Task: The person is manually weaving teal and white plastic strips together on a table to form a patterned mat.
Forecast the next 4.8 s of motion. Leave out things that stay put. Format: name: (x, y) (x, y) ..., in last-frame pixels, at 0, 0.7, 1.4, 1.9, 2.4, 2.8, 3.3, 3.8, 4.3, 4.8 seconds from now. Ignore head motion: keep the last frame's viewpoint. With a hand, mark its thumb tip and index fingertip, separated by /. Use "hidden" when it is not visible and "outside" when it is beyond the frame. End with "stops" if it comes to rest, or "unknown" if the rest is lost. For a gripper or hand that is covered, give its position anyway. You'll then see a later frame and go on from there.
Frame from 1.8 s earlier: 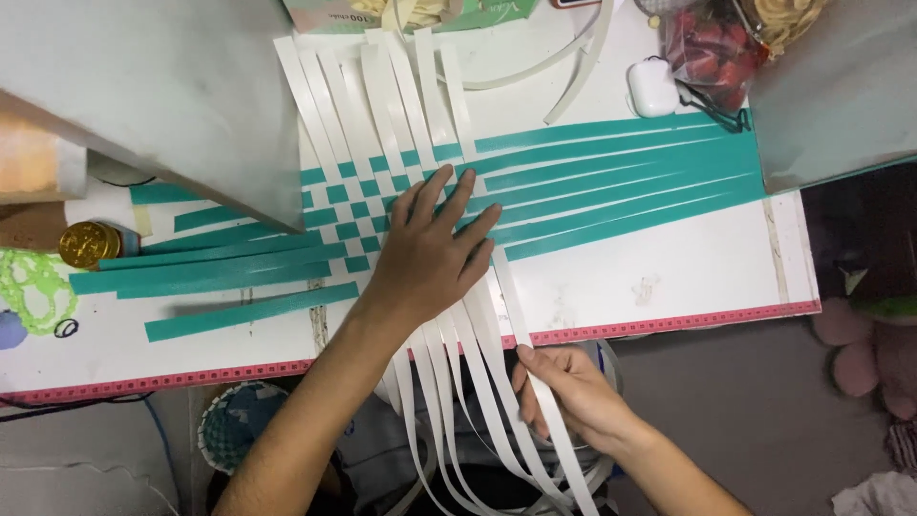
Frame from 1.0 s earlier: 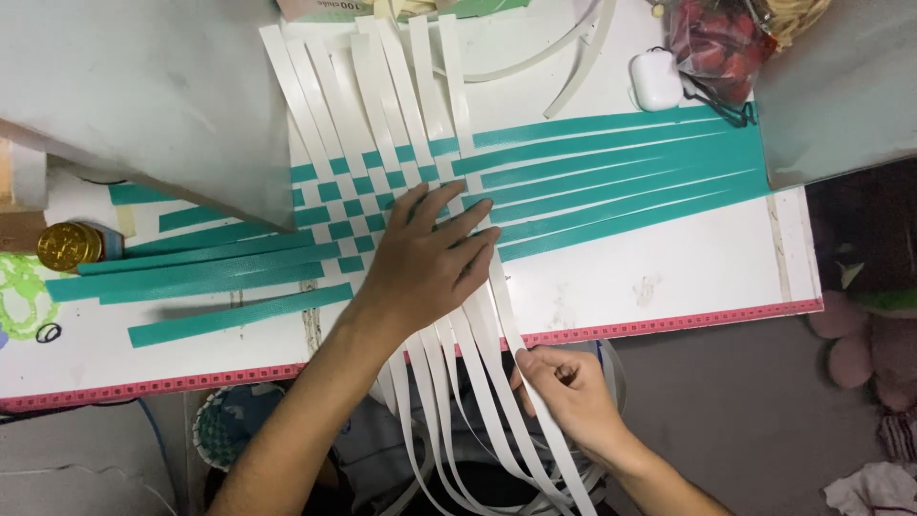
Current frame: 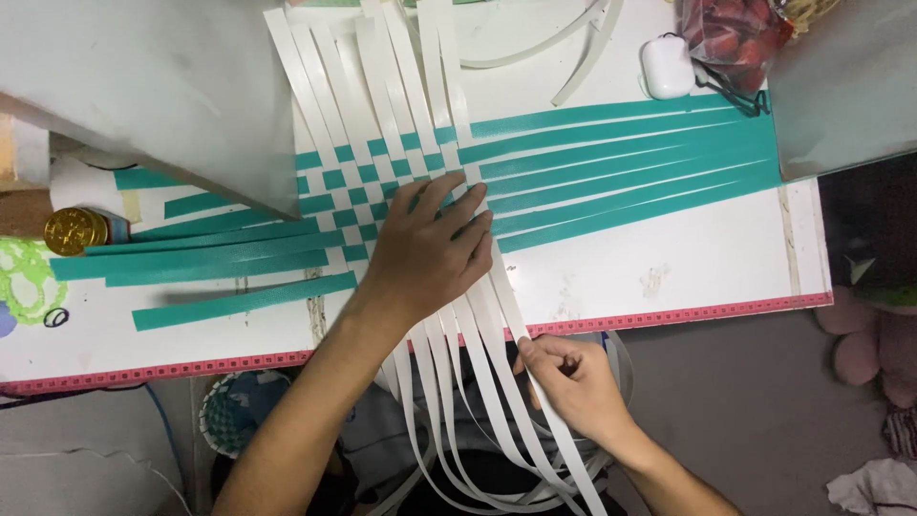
left hand: (489, 229)/(488, 217) (490, 224)/(485, 218) (406, 230)/(404, 213) (390, 262)/(389, 215) (388, 263)/(386, 221) (387, 262)/(385, 220) (227, 206)/(214, 240) (216, 188)/(215, 165) (220, 178)/(221, 172) (241, 182)/(231, 171)
right hand: (523, 344)/(513, 379) (560, 303)/(556, 313) (490, 247)/(483, 223) (483, 240)/(478, 228) (484, 232)/(478, 232) (482, 234)/(475, 234) (485, 228)/(463, 225) (487, 226)/(464, 220) (494, 171)/(475, 148) (497, 177)/(478, 150)

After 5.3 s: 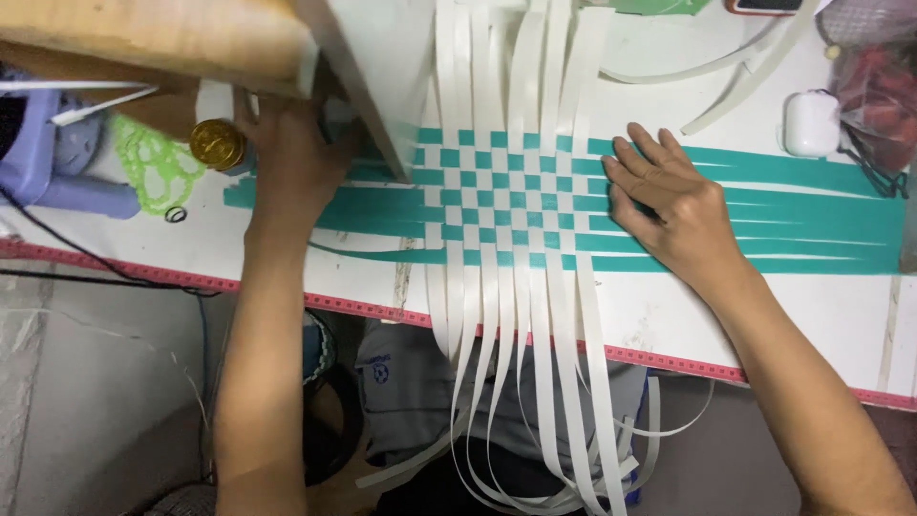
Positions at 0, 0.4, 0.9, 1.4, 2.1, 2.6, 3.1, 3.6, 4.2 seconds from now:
left hand: (358, 125)/(354, 108) (380, 169)/(350, 155) (365, 153)/(373, 127) (358, 138)/(366, 95) (377, 159)/(374, 166) (367, 165)/(344, 176) (363, 151)/(341, 164) (346, 153)/(333, 153) (385, 188)/(351, 195)

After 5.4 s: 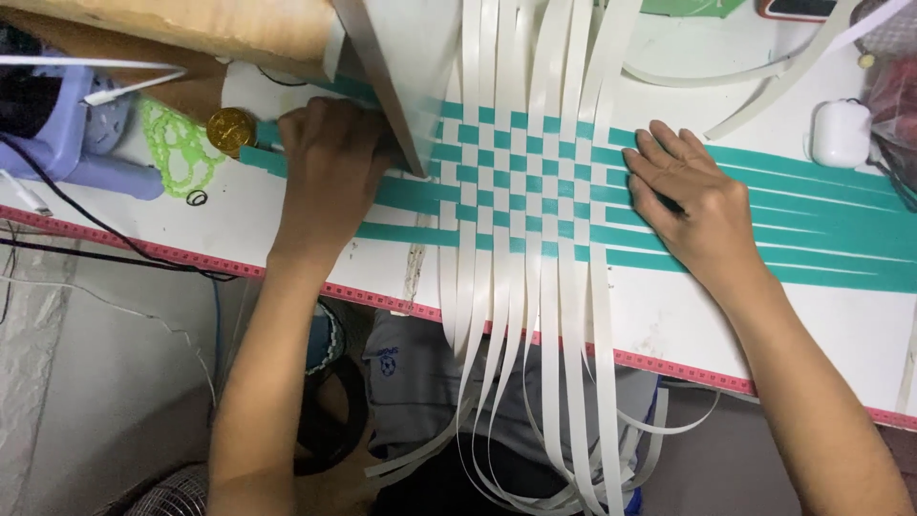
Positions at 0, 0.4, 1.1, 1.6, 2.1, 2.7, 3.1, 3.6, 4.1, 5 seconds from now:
teal and white woven strip mat: (520, 182) (520, 180) (518, 184) (521, 179) (522, 174) (522, 166) (521, 168) (519, 168) (521, 162) (522, 157)
left hand: (393, 144)/(387, 144) (405, 193)/(377, 178) (411, 182)/(376, 192) (393, 167)/(371, 160) (385, 159)/(375, 160) (364, 151)/(372, 162) (373, 150)/(374, 160) (370, 139)/(360, 112) (411, 183)/(377, 176) (396, 159)/(378, 160)
right hand: (630, 187)/(629, 154) (631, 185)/(629, 153) (631, 188)/(626, 159) (634, 184)/(629, 154) (635, 177)/(630, 145) (635, 173)/(631, 141) (634, 177)/(632, 143) (633, 176)/(629, 143) (634, 174)/(629, 141) (636, 170)/(633, 136)

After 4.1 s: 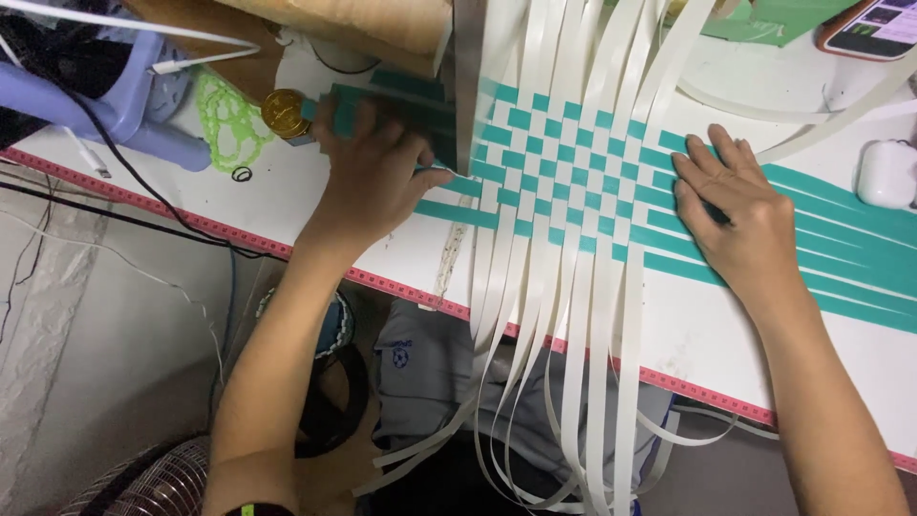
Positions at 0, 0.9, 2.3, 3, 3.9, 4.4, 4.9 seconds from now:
teal and white woven strip mat: (565, 168) (566, 163) (573, 165) (593, 162) (571, 158) (565, 161) (560, 165)
left hand: (451, 178)/(419, 168) (439, 153)/(422, 152) (432, 201)/(462, 207) (624, 300)/(664, 259) (540, 268)/(552, 224) (467, 242)/(475, 204) (409, 191)/(437, 192)
right hand: (677, 191)/(676, 157) (680, 187)/(681, 153) (674, 177)/(671, 152) (685, 316)/(709, 263) (676, 304)/(703, 256) (673, 293)/(702, 269) (564, 284)/(556, 233)

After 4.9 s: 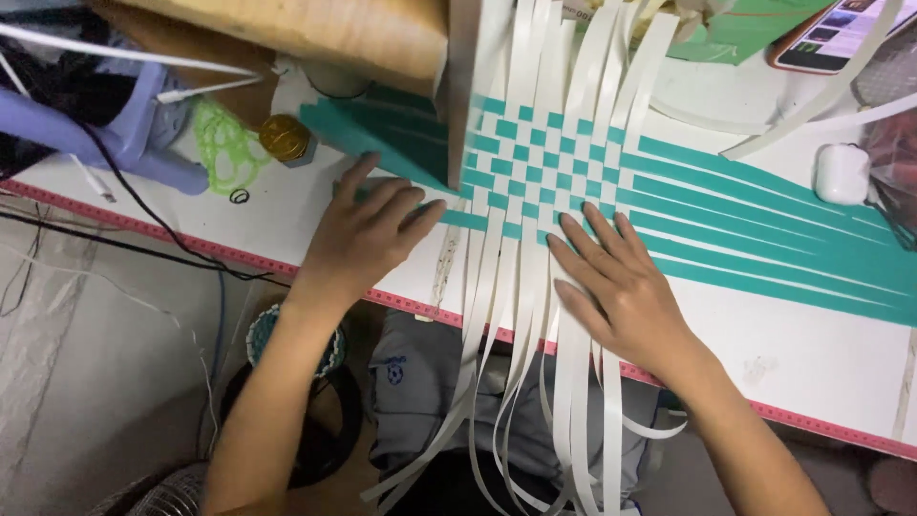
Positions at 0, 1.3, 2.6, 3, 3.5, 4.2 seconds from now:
left hand: (407, 206)/(434, 206) (470, 236)/(460, 198) (464, 243)/(495, 216) (458, 241)/(487, 208) (453, 239)/(481, 210) (478, 256)/(472, 210)
right hand: (558, 287)/(549, 239) (481, 248)/(475, 210) (523, 209)/(503, 198) (516, 221)/(496, 195) (516, 222)/(489, 189) (516, 223)/(488, 187)

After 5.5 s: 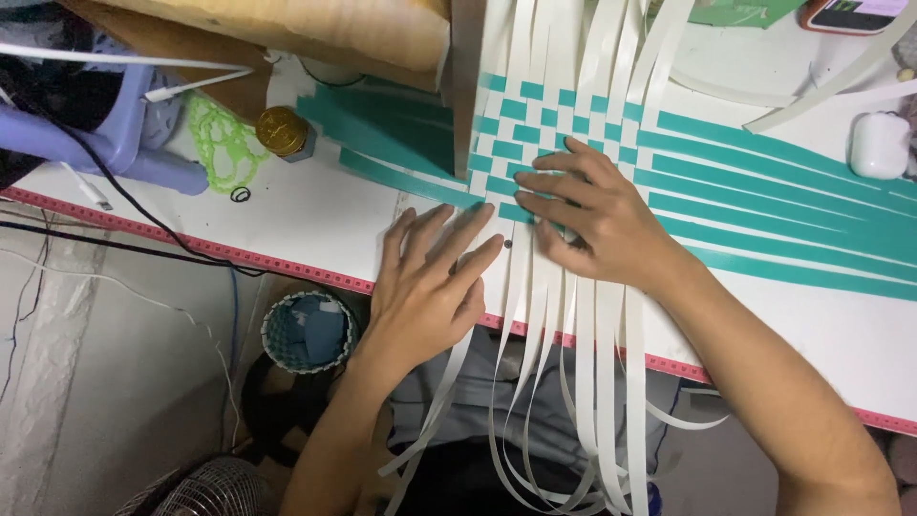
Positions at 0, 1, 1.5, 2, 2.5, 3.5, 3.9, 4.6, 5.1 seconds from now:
left hand: (475, 272)/(498, 239) (486, 275)/(503, 241) (487, 268)/(511, 243) (494, 267)/(516, 250) (516, 277)/(529, 234) (507, 275)/(527, 250) (506, 276)/(526, 249) (507, 271)/(519, 247) (514, 273)/(540, 240)
right hand: (534, 220)/(517, 203) (526, 227)/(494, 194) (551, 205)/(556, 219) (560, 204)/(551, 214) (546, 213)/(529, 208) (589, 209)/(578, 202) (576, 214)/(564, 205) (578, 225)/(555, 213) (569, 221)/(541, 210)

